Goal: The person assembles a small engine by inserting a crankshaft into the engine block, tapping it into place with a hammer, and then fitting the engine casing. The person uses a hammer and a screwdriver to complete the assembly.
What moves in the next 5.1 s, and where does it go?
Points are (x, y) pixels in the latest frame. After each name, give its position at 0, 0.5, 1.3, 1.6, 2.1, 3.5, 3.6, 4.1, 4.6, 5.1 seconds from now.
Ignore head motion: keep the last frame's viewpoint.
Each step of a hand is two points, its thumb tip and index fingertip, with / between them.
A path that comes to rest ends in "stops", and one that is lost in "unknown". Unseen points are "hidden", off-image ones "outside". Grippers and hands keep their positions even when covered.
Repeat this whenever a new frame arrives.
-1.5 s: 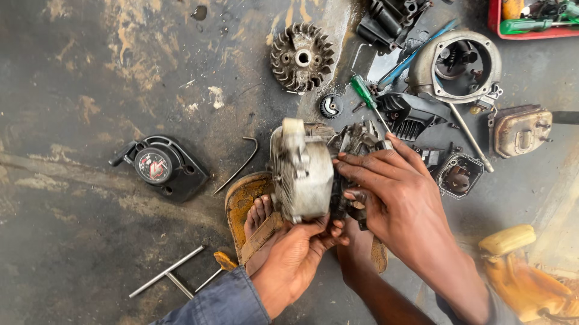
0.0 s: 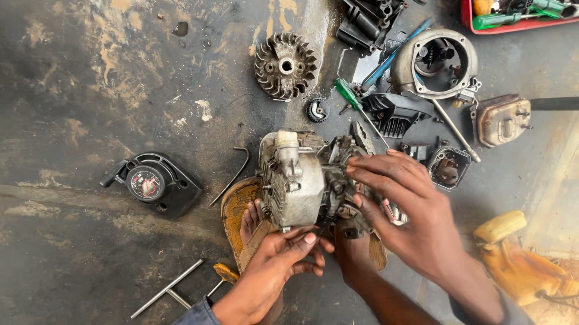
small metal engine block: (312, 182) (310, 183) (306, 184) (309, 186) (329, 192) (322, 187) stops
pliers with faded red handles: (369, 158) (369, 158) (369, 158) (377, 166) (380, 166) (391, 248) (393, 249) (400, 261) (419, 258) (423, 256)
left hand: (309, 236)/(325, 234) (307, 227)/(321, 225) (308, 222)/(315, 225) (311, 230)/(327, 238) (352, 183)/(335, 162) (352, 167)/(338, 156) (352, 167)/(338, 156) (350, 166)/(337, 156) (348, 172)/(341, 162) (347, 177)/(341, 171)
right hand: (354, 202)/(350, 172) (342, 200)/(340, 171) (366, 200)/(363, 176) (383, 199)/(399, 163) (376, 181)/(375, 168) (437, 288)/(404, 256) (434, 284)/(406, 249) (432, 295)/(410, 290) (341, 226)/(339, 227) (339, 218)/(337, 221)

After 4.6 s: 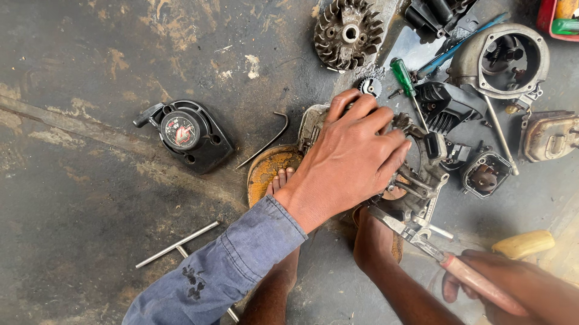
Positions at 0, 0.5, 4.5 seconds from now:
small metal engine block: (373, 162) (372, 160) (355, 138)
pliers with faded red handles: (443, 258) (449, 257) (437, 246)
left hand: (407, 150)/(397, 139) (406, 154)/(398, 148) (358, 126)/(350, 135)
right hand: (364, 214)/(361, 215) (363, 206)/(360, 208) (465, 236)/(447, 277)

